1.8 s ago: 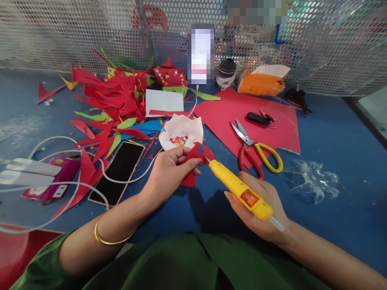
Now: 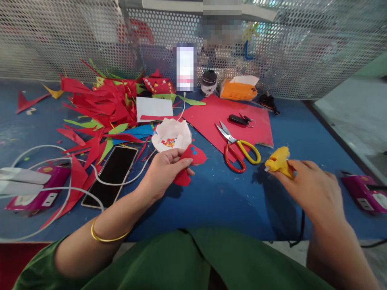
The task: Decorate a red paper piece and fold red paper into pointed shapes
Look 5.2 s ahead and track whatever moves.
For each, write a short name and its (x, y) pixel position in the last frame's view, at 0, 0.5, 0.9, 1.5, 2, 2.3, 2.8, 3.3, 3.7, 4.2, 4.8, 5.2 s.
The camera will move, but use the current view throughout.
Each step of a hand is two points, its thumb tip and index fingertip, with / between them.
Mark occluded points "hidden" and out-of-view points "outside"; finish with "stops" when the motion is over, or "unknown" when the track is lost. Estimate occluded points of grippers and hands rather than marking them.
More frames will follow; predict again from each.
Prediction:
yellow hot glue gun: (281, 163) (281, 164) (282, 164) (282, 165) (283, 171) stops
red paper piece with blue dots: (190, 161) (193, 167) (193, 166) (180, 160) (182, 166) (181, 166) (181, 169) (178, 168) (179, 168) (179, 168) (179, 167) (176, 162)
left hand: (196, 157)/(194, 158) (199, 165)/(197, 168) (198, 164)/(198, 166) (186, 157)/(185, 156) (186, 165)/(187, 166) (182, 166)/(183, 170) (179, 172)/(184, 175) (175, 171)/(180, 174) (174, 172)/(181, 174) (173, 171)/(181, 173) (173, 170)/(179, 174) (175, 165)/(179, 166)
right hand: (276, 169)/(285, 169) (277, 169)/(284, 166) (278, 170)/(286, 165) (277, 171)/(292, 164) (202, 148)/(193, 145) (179, 137)/(174, 138) (178, 144)/(182, 148) (177, 143)/(181, 147) (177, 144)/(181, 147) (177, 139)/(179, 145) (180, 139)/(179, 145) (175, 125)/(176, 128)

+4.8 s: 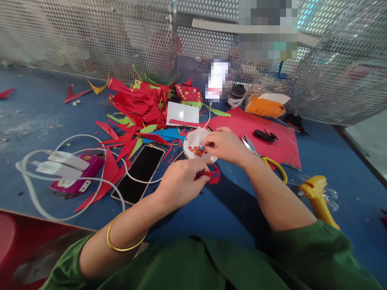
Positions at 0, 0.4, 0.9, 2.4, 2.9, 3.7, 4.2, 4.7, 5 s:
red paper piece with blue dots: (210, 174) (209, 169) (218, 174) (230, 181) (230, 179) (234, 176) (236, 176) (237, 174) (233, 172)
small blue sequin: hidden (208, 130) (245, 156) (240, 180) (238, 180) (241, 179) (243, 181) (253, 177) (246, 177)
left hand: (203, 176)/(210, 181) (207, 172)/(211, 173) (223, 174)/(218, 175) (239, 172)/(233, 181) (238, 179)/(232, 182) (241, 178)/(236, 180) (242, 181)/(238, 183) (239, 179)/(238, 180) (232, 176)/(232, 176)
right hand: (208, 146)/(206, 151) (212, 132)/(211, 136) (246, 156)/(246, 161) (247, 182)/(244, 182) (246, 181)/(242, 183) (246, 182)/(242, 183) (249, 180)/(246, 182) (257, 176)/(257, 180) (250, 176)/(250, 182)

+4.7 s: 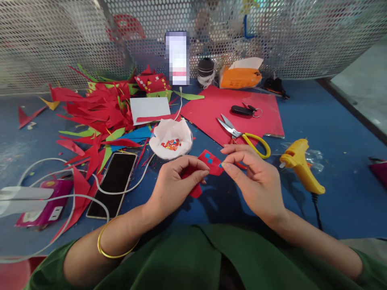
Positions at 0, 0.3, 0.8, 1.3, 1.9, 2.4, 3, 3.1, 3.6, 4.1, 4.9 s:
red paper piece with blue dots: (205, 165) (202, 164) (199, 169) stops
small blue sequin: (221, 165) (216, 166) (213, 168) (211, 169) (218, 168) (209, 170) (209, 170) (210, 170) hidden hidden hidden
left hand: (207, 171)/(207, 171) (201, 169)/(201, 168) (210, 168)/(208, 174) (209, 169)/(207, 175) (206, 169)/(205, 174) (208, 170)/(208, 176) (211, 171)/(210, 179) (211, 171)/(210, 178) (209, 172)/(210, 177) (209, 171)/(210, 179) (209, 169)/(207, 176)
right hand: (224, 162)/(225, 167) (220, 164)/(220, 170) (218, 166)/(218, 172) (216, 167)/(216, 171) (220, 166)/(223, 170) (214, 168)/(216, 173) (214, 169)/(217, 174) (215, 169)/(217, 174) (212, 169)/(214, 157) (212, 172)/(212, 159) (212, 169)/(213, 160)

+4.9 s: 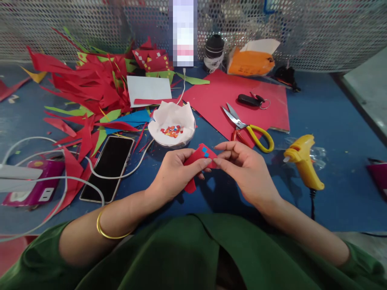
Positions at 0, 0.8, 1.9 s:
right hand: (214, 159)/(215, 149) (216, 160)/(216, 151) (226, 148)/(225, 160)

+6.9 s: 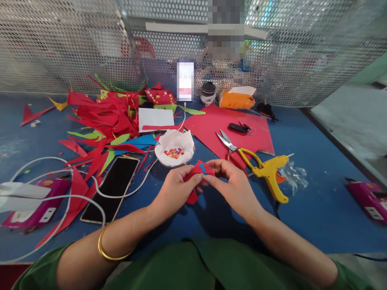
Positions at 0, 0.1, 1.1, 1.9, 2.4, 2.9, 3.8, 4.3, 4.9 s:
red paper piece with blue dots: (199, 173) (200, 173) (209, 161) (206, 180) (205, 189) (198, 192) (198, 192) (198, 192) (208, 177)
left hand: (205, 174)/(205, 179) (205, 173)/(206, 179) (197, 164)/(194, 165) (196, 171)/(198, 172) (197, 177)/(203, 168) (199, 172)/(198, 174) (196, 167)/(193, 179) (188, 169)/(186, 183) (197, 172)/(195, 166)
right hand: (206, 174)/(206, 165) (206, 174)/(206, 167) (225, 161)/(230, 152) (275, 178)/(283, 177) (216, 177)/(205, 164) (216, 184)/(195, 177) (216, 185)/(195, 177) (217, 178)/(211, 168) (219, 174)/(215, 164)

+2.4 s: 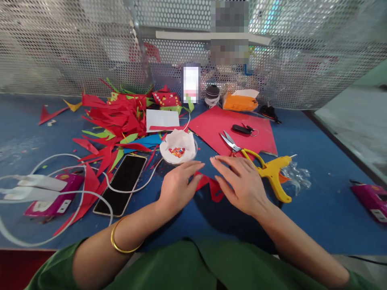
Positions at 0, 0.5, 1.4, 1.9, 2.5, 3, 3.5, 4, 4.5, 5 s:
yellow hot glue gun: (276, 175) (276, 175) (276, 175) (276, 175) (276, 175) (271, 173) (275, 171) (244, 182) (228, 191) (229, 192)
red paper piece with blue dots: (209, 185) (203, 188) (203, 188) (203, 188) (213, 173) (210, 173) (211, 175) (207, 173) (199, 170) (199, 170)
left hand: (202, 174)/(207, 165) (204, 169)/(203, 171) (201, 164)/(198, 175) (194, 166)/(192, 179) (202, 169)/(200, 164) (200, 165)/(199, 165) (199, 166)/(200, 167) stops
right hand: (220, 174)/(210, 161) (219, 181)/(200, 173) (220, 182)/(200, 174) (221, 175)/(215, 165) (223, 171)/(219, 162) (273, 183)/(282, 183) (274, 180)/(282, 180) (230, 188)/(227, 182) (217, 194)/(221, 190) (217, 192)/(222, 193)

